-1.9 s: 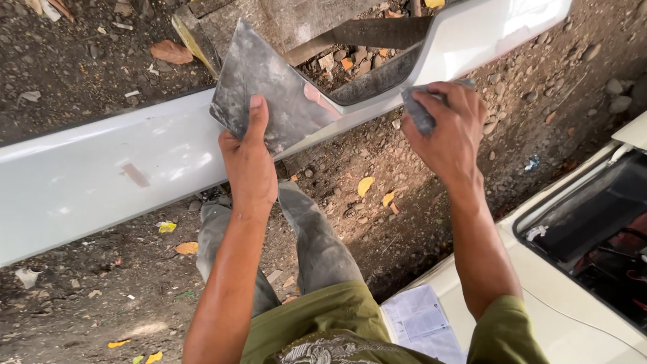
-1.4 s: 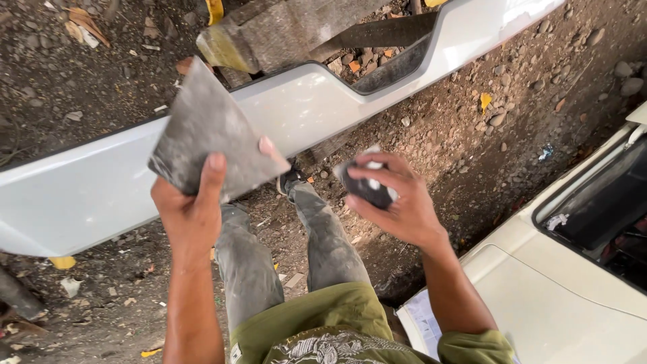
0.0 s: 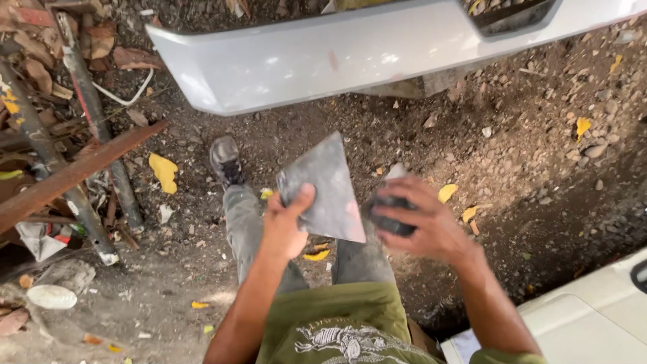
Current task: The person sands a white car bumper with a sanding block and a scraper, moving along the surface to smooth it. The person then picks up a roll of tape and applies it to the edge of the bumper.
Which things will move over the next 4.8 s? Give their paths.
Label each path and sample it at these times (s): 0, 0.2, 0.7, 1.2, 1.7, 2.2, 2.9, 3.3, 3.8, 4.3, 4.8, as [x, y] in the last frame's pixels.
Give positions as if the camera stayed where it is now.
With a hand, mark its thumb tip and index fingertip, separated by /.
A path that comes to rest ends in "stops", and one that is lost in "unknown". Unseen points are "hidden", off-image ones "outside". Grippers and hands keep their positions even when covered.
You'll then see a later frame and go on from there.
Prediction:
large metal scraper with pink filler: [321, 190] [306, 154] [203, 82] [276, 68] [263, 61] [243, 47] [209, 62] [221, 103] [198, 123] [194, 125] [185, 131]
small black-handled scraper: [390, 205] [398, 179] [368, 168] [368, 132] [368, 134] [367, 153] [364, 166] [395, 151] [374, 81] [351, 95] [345, 101]
left hand: [307, 186]/[308, 181] [297, 158]/[292, 176] [198, 103]/[207, 94] [273, 74]/[283, 79] [249, 71]/[275, 70] [230, 60]/[255, 52] [205, 79]/[221, 63] [225, 123]/[204, 94] [182, 122]/[177, 113] [178, 125]/[180, 119] [170, 128]/[172, 120]
right hand: [377, 228]/[377, 209] [377, 212]/[373, 191] [348, 187]/[352, 167] [349, 145]/[355, 126] [347, 150]/[354, 131] [350, 167]/[356, 149] [352, 181]/[355, 165] [380, 168]/[384, 151] [358, 101]/[364, 79] [333, 116]/[338, 97] [328, 123]/[332, 103]

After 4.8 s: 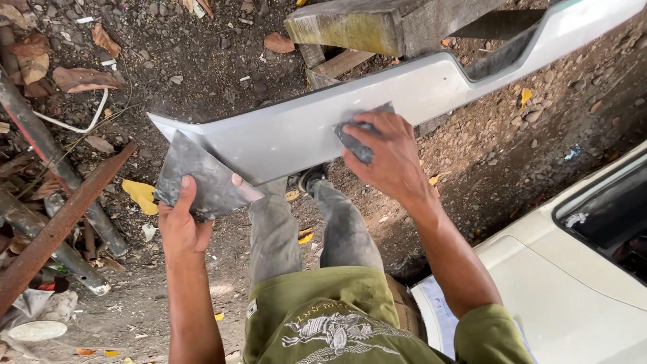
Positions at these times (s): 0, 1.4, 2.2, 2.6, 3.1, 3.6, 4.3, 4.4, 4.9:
large metal scraper with pink filler: [202, 179] [503, 143] [531, 65] [527, 3] [521, 4] [526, 1] outside stops
small black-handled scraper: [362, 133] [517, 165] [592, 99] [570, 75] [573, 33] [578, 29] [586, 19] [584, 24] [588, 30]
left hand: [190, 181]/[185, 168] [505, 147]/[497, 133] [552, 50]/[509, 51] outside/[509, 7] outside outside outside stops
right hand: [348, 155]/[349, 136] [503, 185]/[504, 168] [575, 124]/[581, 109] [554, 94]/[558, 78] [557, 51]/[563, 32] [564, 47]/[568, 27] [570, 36]/[576, 19] [569, 40]/[574, 22] [573, 46]/[578, 29]

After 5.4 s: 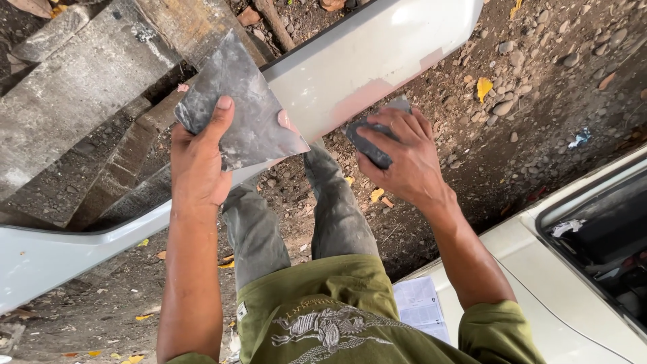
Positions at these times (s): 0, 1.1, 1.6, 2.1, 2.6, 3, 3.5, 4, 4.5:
large metal scraper with pink filler: [238, 109] [242, 105] [260, 138] [316, 165] [267, 107] [258, 104] stops
small black-handled scraper: [376, 133] [370, 122] [374, 196] [398, 190] [399, 147] [394, 92] [390, 121] [381, 101] [372, 131]
left hand: [227, 104]/[226, 96] [232, 100]/[223, 94] [260, 143]/[259, 126] [319, 159]/[297, 145] [273, 104]/[259, 102] [254, 94]/[242, 91] [254, 95]/[245, 88] [256, 94]/[247, 84] [256, 90]/[249, 87]
right hand: [362, 156]/[363, 133] [354, 146]/[355, 125] [362, 212]/[361, 188] [377, 222]/[377, 202] [380, 173]/[381, 153] [374, 115]/[378, 88] [375, 146]/[376, 121] [364, 122]/[368, 98] [357, 153]/[360, 132]

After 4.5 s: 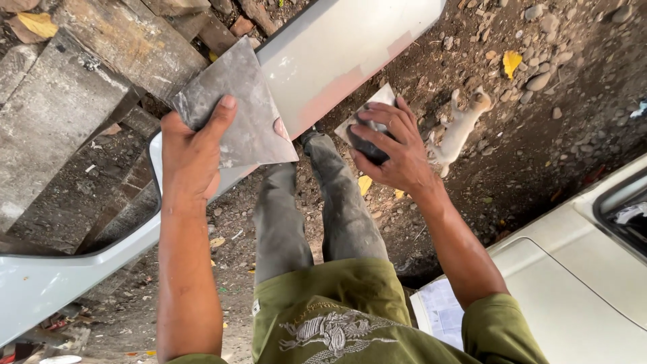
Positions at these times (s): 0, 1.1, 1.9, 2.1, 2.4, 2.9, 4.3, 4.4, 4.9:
large metal scraper with pink filler: [237, 111] [238, 110] [233, 111] [237, 113] [279, 141] [385, 198] [222, 120] stops
small black-handled scraper: [369, 127] [364, 106] [346, 117] [355, 135] [382, 181] [397, 207] [369, 105] [365, 95] [367, 110]
left hand: [231, 101]/[229, 98] [231, 101]/[225, 102] [228, 99]/[214, 100] [227, 101]/[214, 111] [275, 145]/[270, 151] [394, 199]/[392, 183] [210, 111]/[194, 107] [208, 110]/[188, 113] [206, 106]/[187, 111]
right hand: [356, 151]/[355, 130] [345, 130]/[348, 110] [328, 146]/[327, 126] [337, 156]/[336, 136] [376, 214]/[374, 187] [381, 233]/[388, 210] [350, 136]/[351, 113] [347, 125]/[347, 105] [351, 134]/[348, 117]

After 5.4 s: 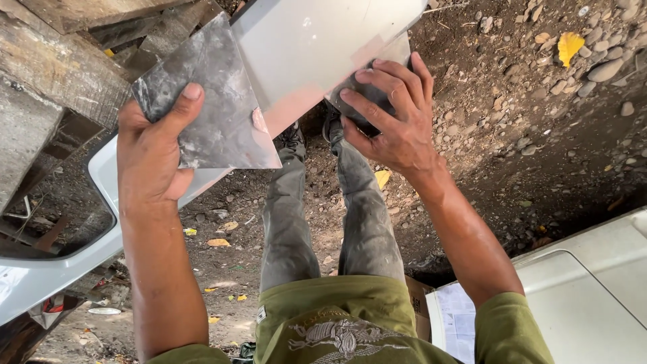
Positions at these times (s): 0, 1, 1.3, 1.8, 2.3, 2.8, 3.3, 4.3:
small black-handled scraper: [371, 87] [369, 97] [368, 94] [372, 89] [378, 94] [381, 92] [401, 74] [394, 91]
right hand: [347, 120]/[344, 100] [346, 131]/[342, 108] [345, 125]/[341, 102] [351, 123]/[348, 97] [356, 129]/[354, 107] [361, 125]/[359, 102] [374, 104]/[376, 81] [373, 123]/[373, 100]

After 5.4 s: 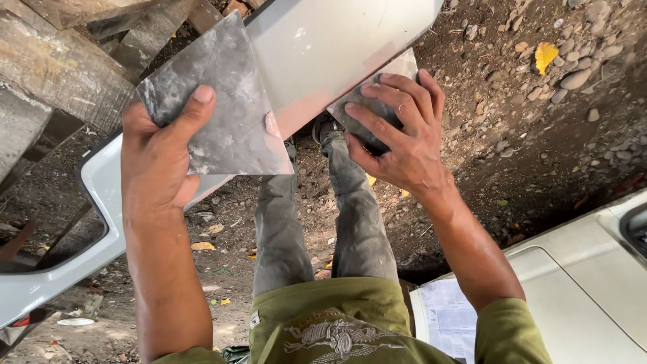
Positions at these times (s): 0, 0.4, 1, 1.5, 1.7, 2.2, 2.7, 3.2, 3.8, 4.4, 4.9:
large metal scraper with pink filler: [216, 105] [224, 109] [224, 109] [220, 109] [223, 114] [314, 167] [324, 153] [221, 97] stops
small black-handled scraper: [375, 101] [370, 120] [335, 146] [349, 151] [379, 160] [397, 192] [396, 194] [424, 81] [419, 96] [431, 92] [432, 99]
left hand: [207, 93]/[181, 96] [212, 98]/[192, 95] [211, 97]/[191, 96] [209, 98]/[197, 92] [212, 106]/[204, 98] [307, 167]/[302, 173] [322, 163]/[305, 192] [214, 98]/[209, 93] [216, 102]/[214, 104] [218, 104]/[209, 96] [216, 102]/[205, 93]
right hand: [350, 136]/[349, 112] [352, 141]/[348, 121] [324, 186]/[327, 163] [338, 194]/[343, 169] [372, 201]/[376, 170] [379, 226]/[380, 208] [382, 222]/[377, 198] [396, 100]/[408, 66] [393, 117]/[401, 84] [405, 114]/[415, 80] [408, 125]/[413, 91]

